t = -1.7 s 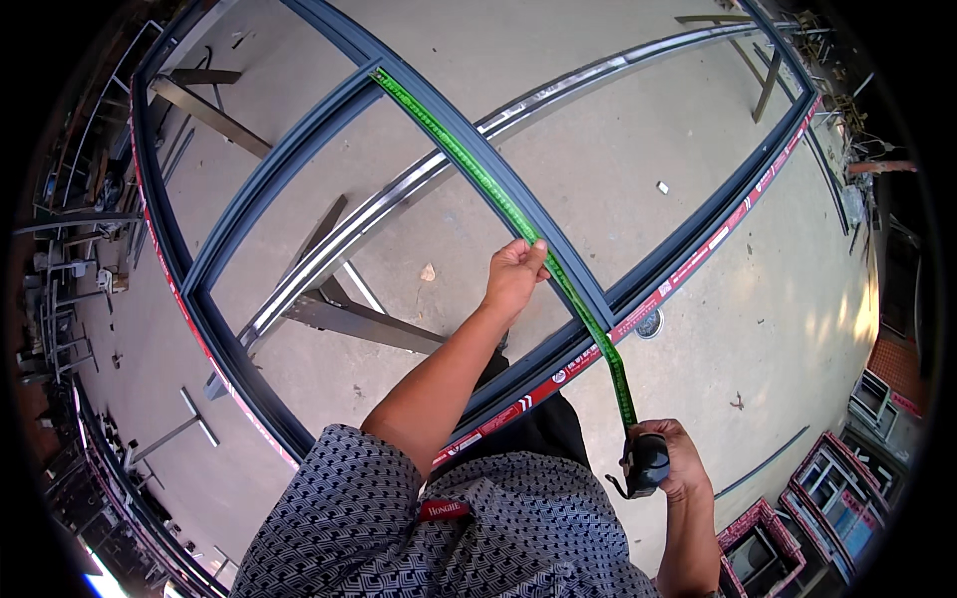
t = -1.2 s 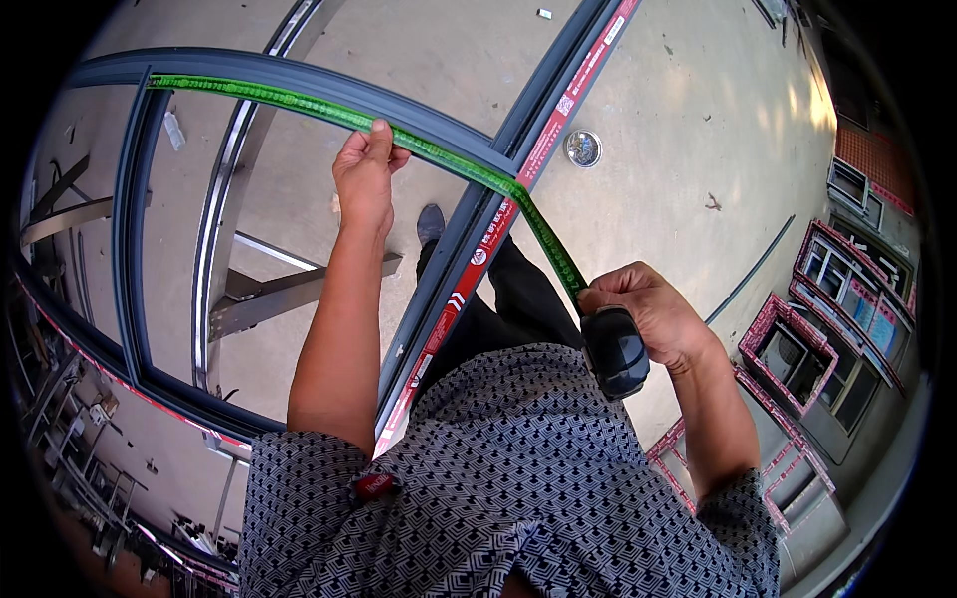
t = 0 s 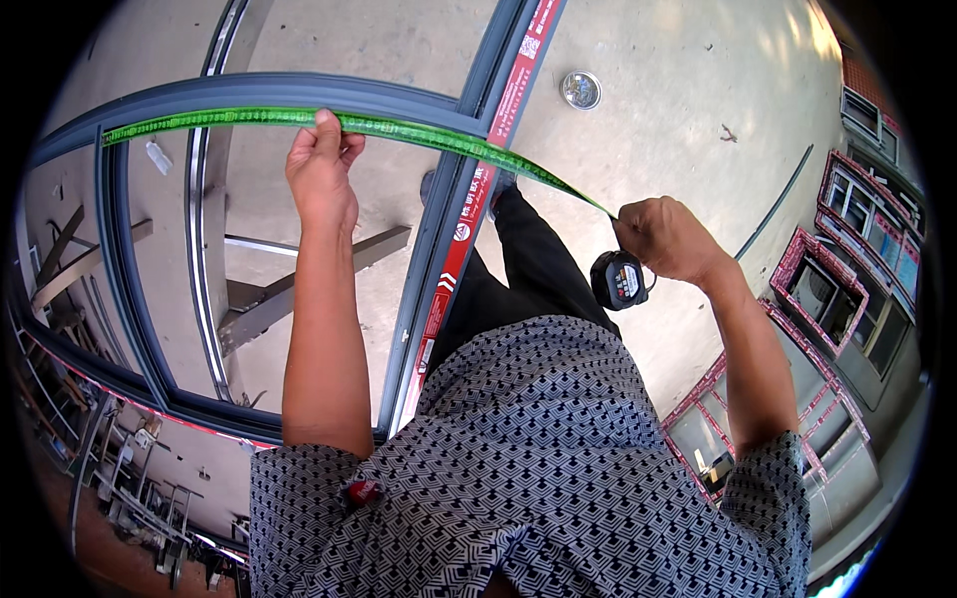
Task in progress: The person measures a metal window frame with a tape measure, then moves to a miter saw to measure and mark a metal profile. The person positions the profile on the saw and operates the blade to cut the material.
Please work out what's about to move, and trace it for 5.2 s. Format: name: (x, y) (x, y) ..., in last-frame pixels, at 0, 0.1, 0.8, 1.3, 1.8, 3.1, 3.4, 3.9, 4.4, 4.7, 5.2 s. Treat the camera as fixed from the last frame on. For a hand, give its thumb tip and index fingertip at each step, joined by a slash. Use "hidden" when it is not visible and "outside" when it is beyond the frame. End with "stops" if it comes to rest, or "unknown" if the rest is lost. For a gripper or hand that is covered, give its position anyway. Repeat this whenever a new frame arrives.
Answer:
black tape measure with green blade: (619, 280) (617, 272) (594, 250) (606, 244) (606, 244) (600, 301) (579, 301) (547, 263) (534, 253) (534, 260) (526, 268)
right hand: (626, 229)/(641, 241) (624, 222)/(639, 235) (614, 216)/(622, 224) (620, 213)/(622, 213) (618, 212)/(623, 216) (619, 260)/(629, 282) (608, 266)/(623, 294) (593, 257)/(599, 282) (579, 258)/(583, 284) (582, 259)/(590, 289) (572, 262)/(583, 298)

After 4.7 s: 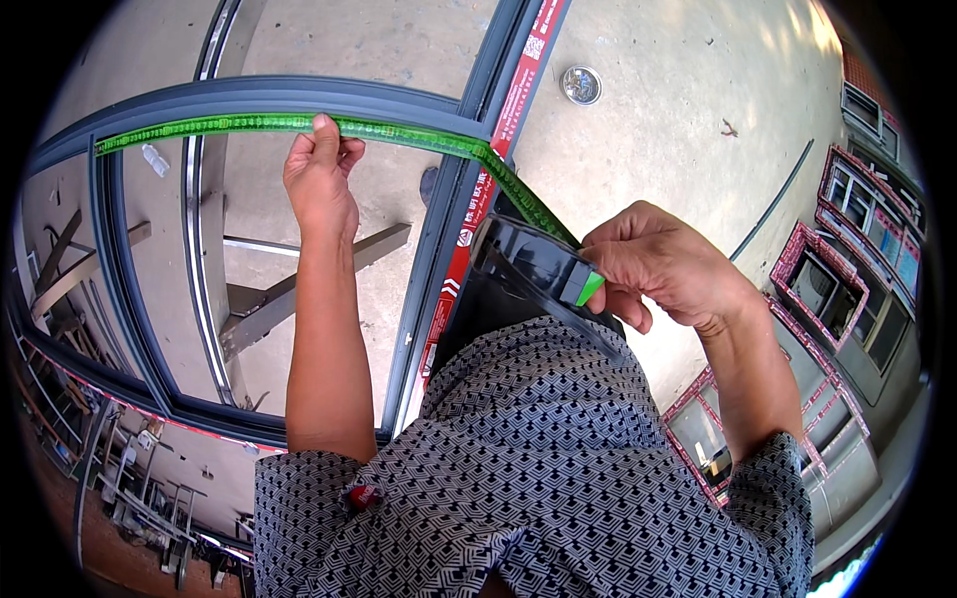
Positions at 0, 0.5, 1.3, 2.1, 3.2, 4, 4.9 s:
black tape measure with green blade: (535, 266) (527, 274) (527, 271) (542, 262) (640, 335) (786, 206) (843, 75)
left hand: (323, 116)/(338, 137) (320, 116)/(335, 136) (323, 115)/(335, 130) (243, 142)/(265, 155) (777, 62)/(741, 73) unknown
right hand: (583, 267)/(591, 297) (574, 271)/(584, 306) (574, 274)/(582, 307) (572, 249)/(582, 274) (586, 289)/(572, 297) (745, 200)/(740, 184) (829, 66)/(822, 65)

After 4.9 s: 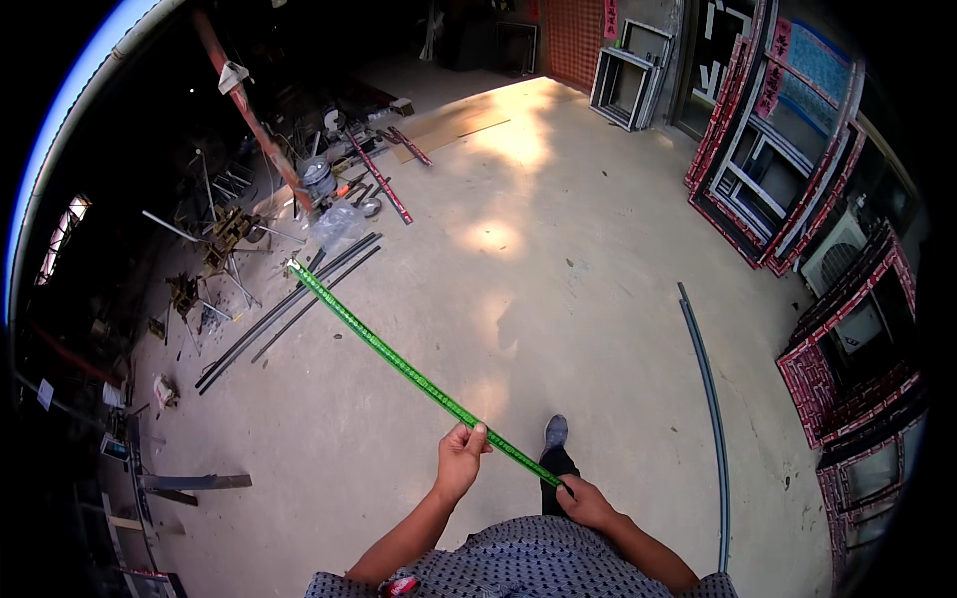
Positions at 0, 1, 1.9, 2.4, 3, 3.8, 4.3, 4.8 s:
black tape measure with green blade: (567, 492) (557, 212) (492, 103) (500, 100) (469, 70) (446, 78) (424, 69) (401, 74)
left hand: (480, 423)/(486, 438) (449, 195)/(448, 205) (439, 169)/(439, 176) (414, 102)/(416, 106) (427, 111)/(428, 114) (397, 101)/(400, 101) (387, 93)/(389, 94) (370, 93)/(372, 96)
right hand: (559, 489)/(560, 488) (552, 208)/(555, 216) (489, 102)/(492, 105) (495, 100)/(497, 103) (464, 72)/(465, 72) (444, 79)/(444, 80) (419, 71)/(421, 71) (396, 76)/(397, 77)

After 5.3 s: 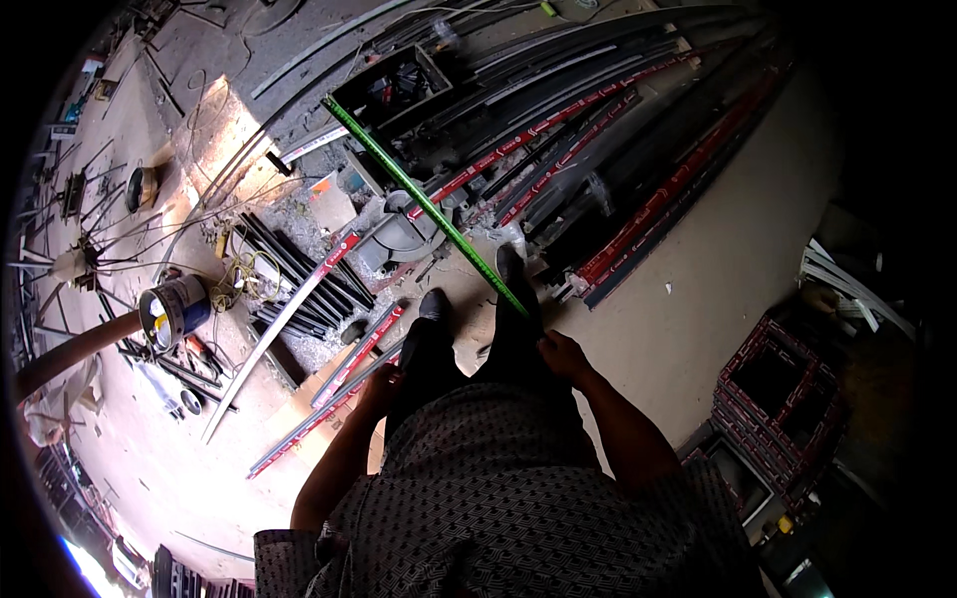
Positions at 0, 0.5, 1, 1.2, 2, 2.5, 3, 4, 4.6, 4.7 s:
black tape measure with green blade: (544, 345) (597, 324) (602, 324) (603, 328) (568, 306) (498, 261) (485, 248) (482, 254) stops
left hand: (405, 377)/(399, 376) (482, 393)/(474, 392) (505, 431)/(505, 432) (498, 438)/(498, 439) (453, 390)/(453, 397) (458, 286)/(457, 288) (443, 256)/(439, 259) (409, 304)/(409, 299) (410, 291)/(408, 285) (414, 287)/(410, 284)
right hand: (541, 340)/(543, 343) (592, 325)/(594, 324) (597, 326)/(596, 324) (595, 330)/(601, 329) (560, 307)/(571, 307) (496, 259)/(501, 259) (485, 248)/(489, 246) (487, 238)/(487, 238) stops

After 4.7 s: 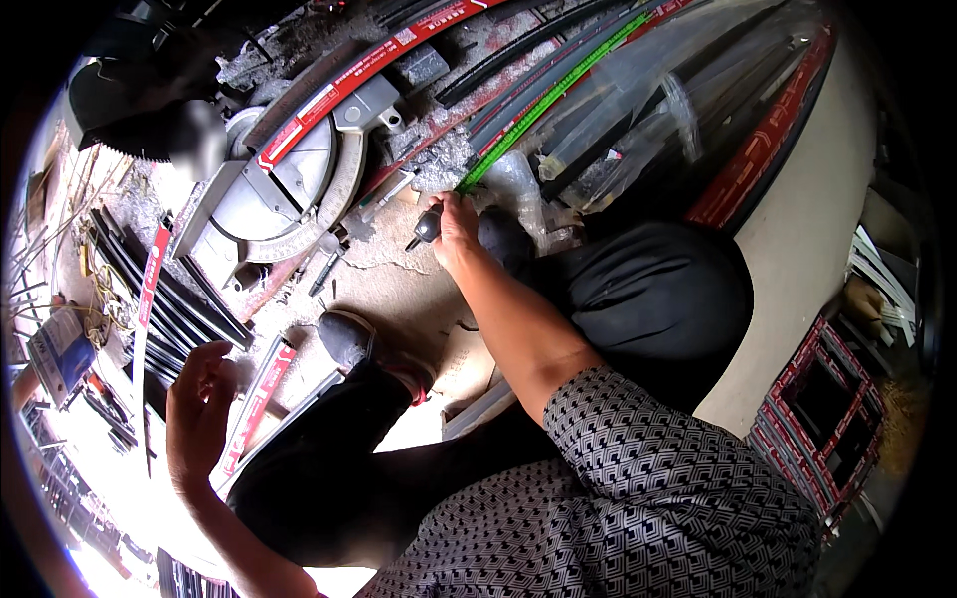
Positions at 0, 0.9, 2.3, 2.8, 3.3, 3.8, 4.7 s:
black tape measure with green blade: (429, 224) (434, 218) (429, 207) (431, 207) (434, 205) (436, 179) (418, 232)
left hand: (228, 365)/(230, 349) (230, 363)/(230, 348) (233, 361)/(234, 349) (233, 366)/(232, 347) (235, 370)/(232, 353) (239, 389)/(232, 363) (228, 399)/(230, 376)
right hand: (441, 191)/(443, 194) (447, 184)/(446, 186) (441, 178)/(441, 181) (442, 177)/(442, 180) (452, 168)/(442, 173) (454, 111)/(447, 120) (408, 225)/(429, 204)

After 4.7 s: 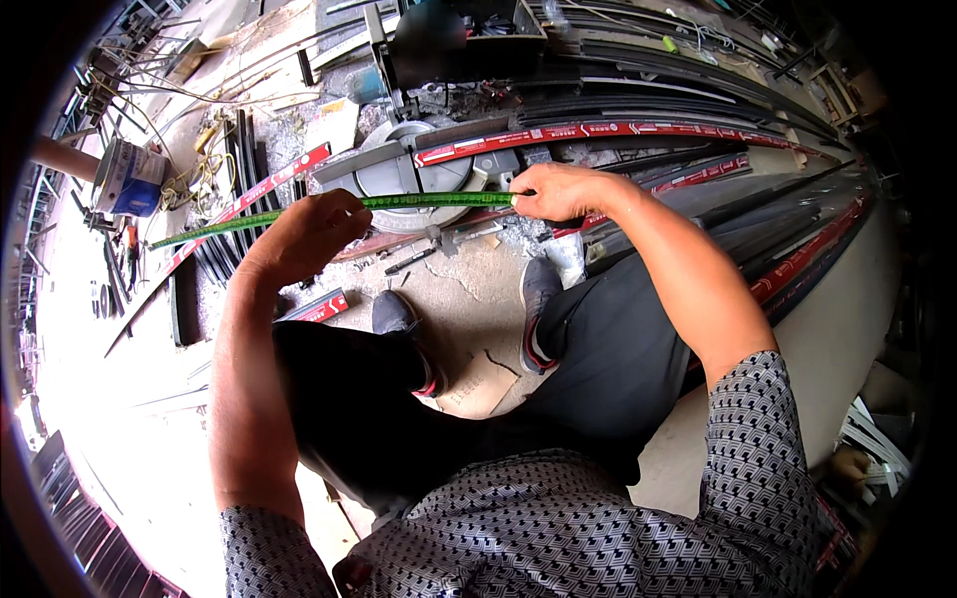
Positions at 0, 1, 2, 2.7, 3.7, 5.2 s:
black tape measure with green blade: (531, 200) (510, 276) (504, 266) stops
long gray metal profile with red film: (601, 130) (601, 130) (604, 145) (618, 155) (576, 169) (565, 179)
left hand: (363, 220)/(359, 222) (363, 261)/(361, 265) (367, 260)/(368, 264) (375, 215)/(392, 230) (380, 202)/(401, 206) (373, 212)/(387, 218)
right hand: (520, 205)/(531, 208) (506, 279)/(510, 278) (562, 138)/(563, 147) (568, 137)/(566, 140) (541, 153)/(540, 157) (525, 165)/(523, 168)

